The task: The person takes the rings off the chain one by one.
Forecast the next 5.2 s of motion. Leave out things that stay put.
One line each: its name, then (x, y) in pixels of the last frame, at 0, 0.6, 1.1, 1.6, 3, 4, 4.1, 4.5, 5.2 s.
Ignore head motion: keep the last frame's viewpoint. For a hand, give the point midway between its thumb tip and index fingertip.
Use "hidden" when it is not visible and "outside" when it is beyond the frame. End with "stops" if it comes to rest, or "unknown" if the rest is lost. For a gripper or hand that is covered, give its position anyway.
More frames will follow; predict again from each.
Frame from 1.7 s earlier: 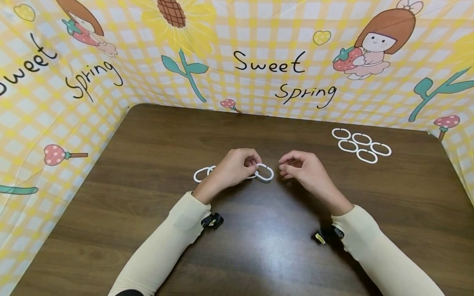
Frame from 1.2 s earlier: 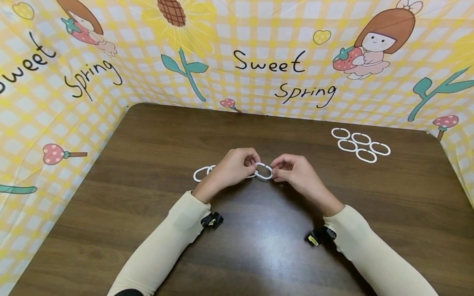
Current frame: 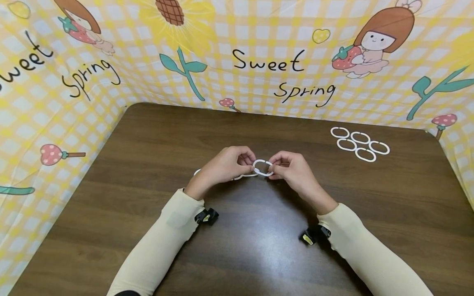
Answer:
left hand: (246, 166) (239, 169) (235, 171) (235, 171) (238, 165) stops

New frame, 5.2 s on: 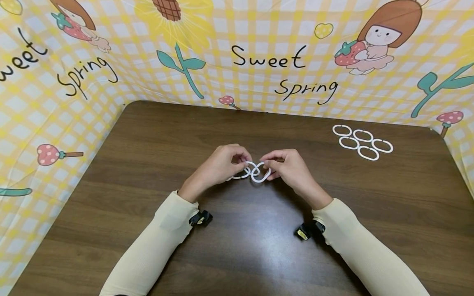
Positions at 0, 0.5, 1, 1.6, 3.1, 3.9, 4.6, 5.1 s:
white plastic ring: (261, 172) (262, 173) (262, 174) (267, 173) (330, 153) (351, 154) stops
right hand: (255, 162) (255, 163) (256, 164) (261, 163) (328, 150) (347, 152) stops

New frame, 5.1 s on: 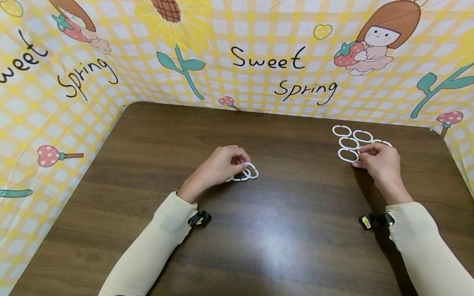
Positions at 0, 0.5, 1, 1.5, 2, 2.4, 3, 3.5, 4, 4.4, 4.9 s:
right hand: (347, 153) (347, 152) (338, 150) (321, 152) (302, 154) (281, 158) (262, 165) (251, 169) (248, 171) (249, 169) (253, 167)

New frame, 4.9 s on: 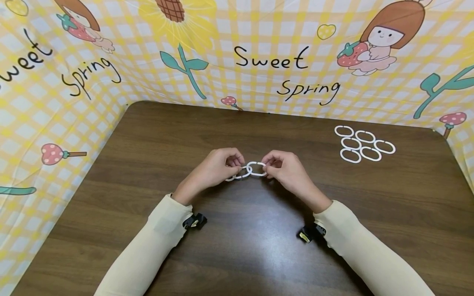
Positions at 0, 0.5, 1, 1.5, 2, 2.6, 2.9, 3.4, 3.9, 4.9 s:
left hand: (234, 166) (232, 172) (231, 177) (230, 179) (230, 178) (230, 173) (231, 170) (233, 168) stops

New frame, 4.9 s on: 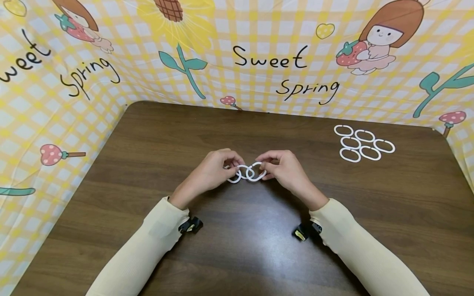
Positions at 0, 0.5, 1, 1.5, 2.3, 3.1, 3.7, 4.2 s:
white plastic ring: (256, 171) (255, 172) (254, 173) (255, 174) (263, 172) (305, 160) (347, 155) (377, 157)
right hand: (249, 164) (248, 163) (248, 164) (248, 163) (258, 163) (303, 154) (345, 151) (375, 153)

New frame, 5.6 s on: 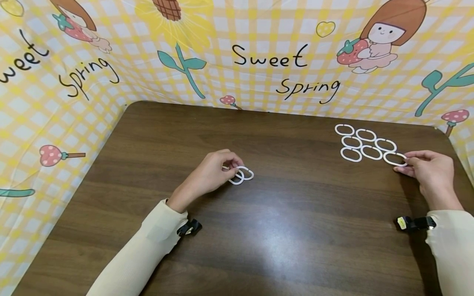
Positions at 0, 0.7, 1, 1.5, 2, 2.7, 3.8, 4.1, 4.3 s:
right hand: (394, 157) (394, 157) (395, 155) (379, 145) (345, 142) (289, 149) (251, 165) (247, 168) (245, 169)

